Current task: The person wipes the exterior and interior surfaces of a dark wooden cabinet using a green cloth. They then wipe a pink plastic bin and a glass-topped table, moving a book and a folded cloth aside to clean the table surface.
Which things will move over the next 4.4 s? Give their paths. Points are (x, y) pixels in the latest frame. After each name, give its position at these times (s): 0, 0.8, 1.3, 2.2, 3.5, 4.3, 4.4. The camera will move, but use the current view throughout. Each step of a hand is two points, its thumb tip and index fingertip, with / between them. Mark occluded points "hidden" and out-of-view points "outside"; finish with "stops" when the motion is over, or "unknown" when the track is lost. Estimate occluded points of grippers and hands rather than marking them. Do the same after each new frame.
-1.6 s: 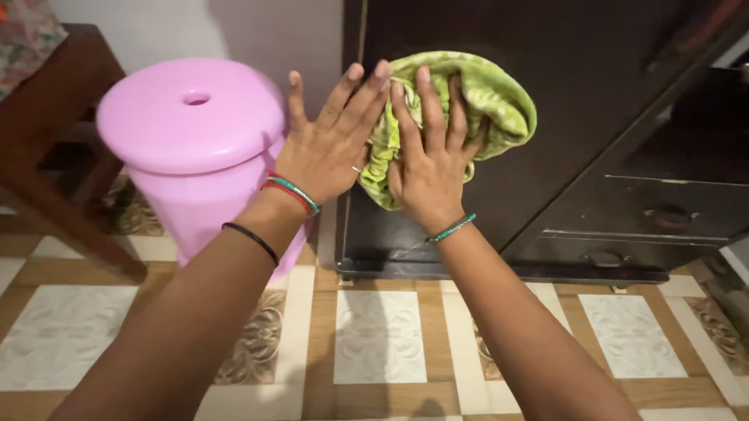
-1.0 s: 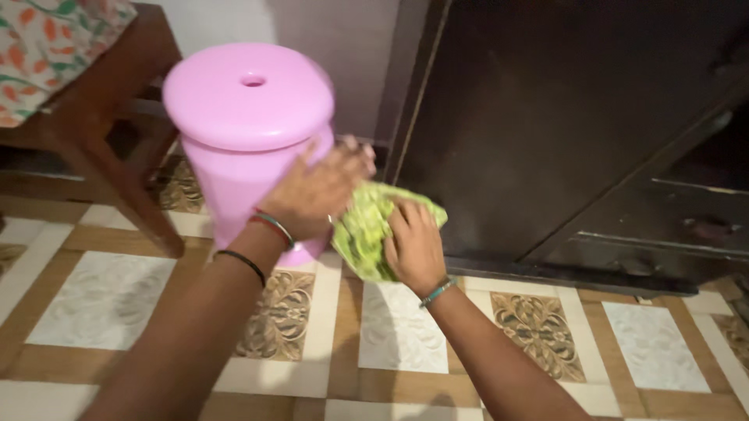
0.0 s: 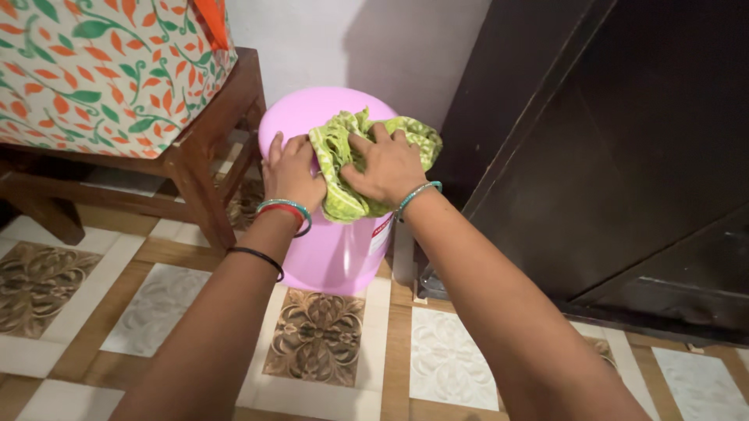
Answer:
green patterned cloth: (357, 152) (331, 215) (319, 160) (314, 150) (383, 162) (401, 167) (389, 179)
pink plastic stool: (330, 193) (320, 239) (329, 235) (333, 236) (328, 235) (325, 205) (324, 207)
left hand: (330, 170)/(318, 140) (243, 159)/(236, 153) (244, 154)/(249, 153) (252, 154)/(261, 179) (250, 158)/(229, 154) (276, 150)/(246, 148) (271, 150)/(240, 150)
right hand: (347, 171)/(354, 138) (296, 241)/(293, 170) (296, 155)/(305, 124) (278, 156)/(292, 127) (370, 162)/(414, 134) (398, 168)/(433, 152) (382, 183)/(433, 173)

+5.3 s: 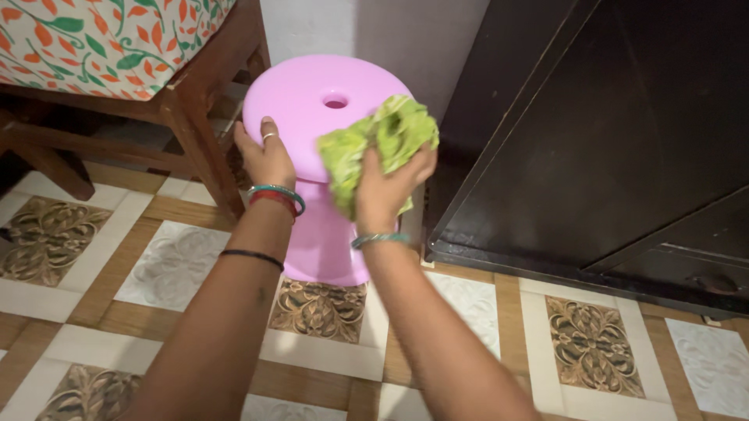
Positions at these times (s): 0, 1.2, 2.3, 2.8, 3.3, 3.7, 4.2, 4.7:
green patterned cloth: (374, 146) (304, 230) (315, 212) (347, 228) (413, 92) (334, 161) (330, 153) (404, 210)
pink plastic stool: (325, 166) (320, 169) (341, 147) (341, 147) (347, 137) (335, 201) (314, 247) (299, 238)
left hand: (266, 125)/(241, 125) (271, 135)/(225, 131) (270, 227)/(285, 224) (267, 167)/(261, 170) (328, 103)/(300, 103) (236, 111)/(252, 133) (284, 137)/(272, 112) (322, 142)/(298, 107)
right hand: (369, 148)/(425, 138) (267, 257)/(264, 252) (309, 259)/(297, 230) (350, 263)/(328, 240) (409, 111)/(415, 65) (316, 149)/(332, 102) (314, 136)/(329, 100) (398, 187)/(381, 193)

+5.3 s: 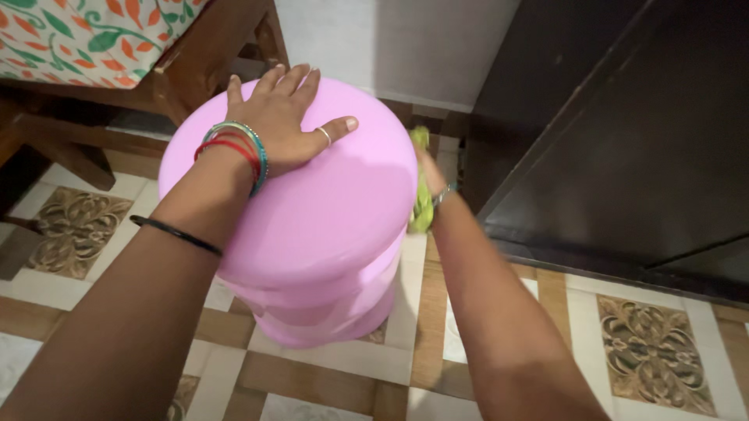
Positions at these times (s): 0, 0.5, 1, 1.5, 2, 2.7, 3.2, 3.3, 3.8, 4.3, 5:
green patterned cloth: (420, 187) (381, 287) (343, 218) (467, 163) (431, 126) (436, 75) (432, 50) (434, 58) (502, 61) outside outside
pink plastic stool: (302, 216) (297, 220) (299, 221) (355, 187) (366, 138) (369, 109) (365, 100) (366, 100) (353, 105) (385, 127) (385, 127)
left hand: (352, 126)/(310, 67) (346, 120)/(303, 68) (319, 112)/(306, 78) (325, 93)/(307, 59) (340, 71)/(333, 46) (386, 112)/(365, 40) (390, 100)/(364, 30) (391, 100)/(365, 29) (410, 102)/(408, 46) outside outside
right hand: (406, 137)/(382, 147) (415, 251)/(389, 246) (273, 311)/(277, 214) (418, 224)/(421, 122) (412, 174)/(396, 94) (407, 90)/(421, 51) (402, 39)/(428, 21) (398, 51)/(431, 23) (439, 96)/(445, 53) outside outside

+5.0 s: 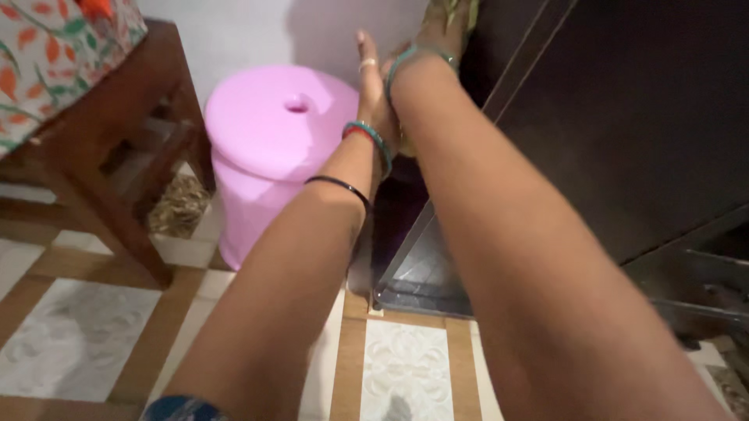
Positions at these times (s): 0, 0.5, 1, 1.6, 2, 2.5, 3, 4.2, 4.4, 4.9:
green patterned cloth: (445, 35) (408, 147) (385, 258) (450, 344) (379, 367) (443, 403) (494, 150) (499, 338) (560, 183) (541, 206)
left hand: (355, 34)/(414, 45) (362, 184)/(394, 185) (352, 285)/(371, 279) (413, 328)/(421, 335) (362, 317)/(360, 322) (406, 300)/(403, 309) (469, 162)/(451, 124) (465, 320)/(465, 274) (490, 240)/(520, 188) (500, 233)/(535, 178)
right hand: (387, 72)/(417, 32) (379, 191)/(382, 154) (376, 321)/(367, 276) (448, 373)/(457, 326) (365, 366)/(361, 322) (428, 354)/(432, 331) (468, 190)/(477, 153) (501, 312)/(485, 279) (552, 224)/(548, 189) (553, 232)/(558, 183)

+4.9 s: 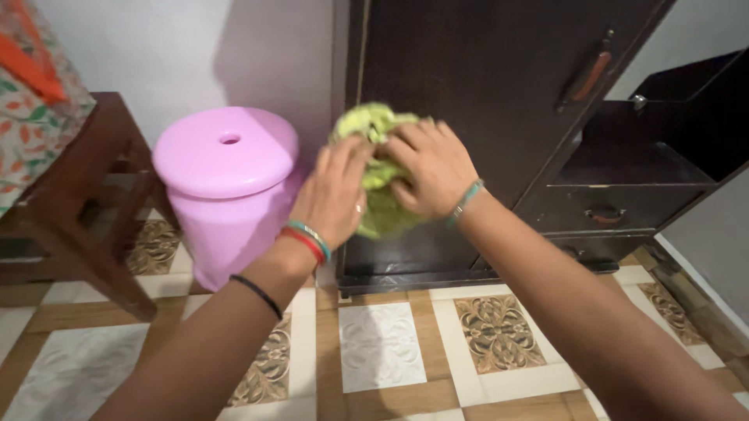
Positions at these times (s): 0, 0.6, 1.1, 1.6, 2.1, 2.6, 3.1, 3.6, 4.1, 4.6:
green patterned cloth: (380, 164) (540, 184) (539, 168) (603, 149) (656, 139) (654, 147) (575, 166) (571, 188) (738, 65) outside
left hand: (362, 193)/(369, 143) (611, 172)/(580, 150) (637, 141)/(595, 128) (621, 172)/(600, 161) (665, 185)/(654, 140) (643, 192)/(642, 154) (560, 209)/(564, 194) (571, 195)/(565, 185) outside/(732, 59) outside
right hand: (399, 182)/(384, 144) (547, 181)/(536, 170) (549, 177)/(547, 160) (603, 163)/(621, 153) (659, 146)/(694, 146) (657, 154)/(687, 149) (580, 168)/(594, 162) (573, 182)/(591, 192) (748, 56)/(746, 66) outside

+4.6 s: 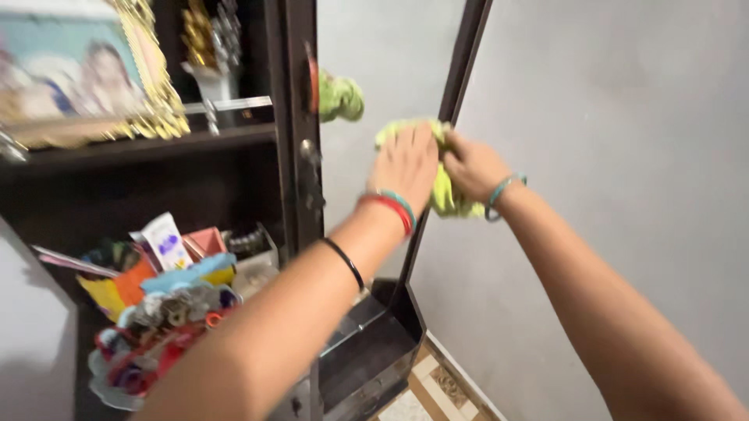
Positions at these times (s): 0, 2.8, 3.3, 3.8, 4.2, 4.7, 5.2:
green patterned cloth: (435, 166) outside outside (440, 196) (447, 102) (454, 140) (356, 291)
left hand: (421, 157)/(422, 143) outside (447, 31)/outside (425, 223)/(436, 200) (415, 135)/(424, 106) (414, 184)/(425, 151) (344, 318)/(359, 295)
right hand: (447, 153)/(441, 136) outside (485, 10)/outside (441, 202)/(465, 197) (432, 106)/(464, 97) (432, 172)/(449, 168) (358, 292)/(359, 289)

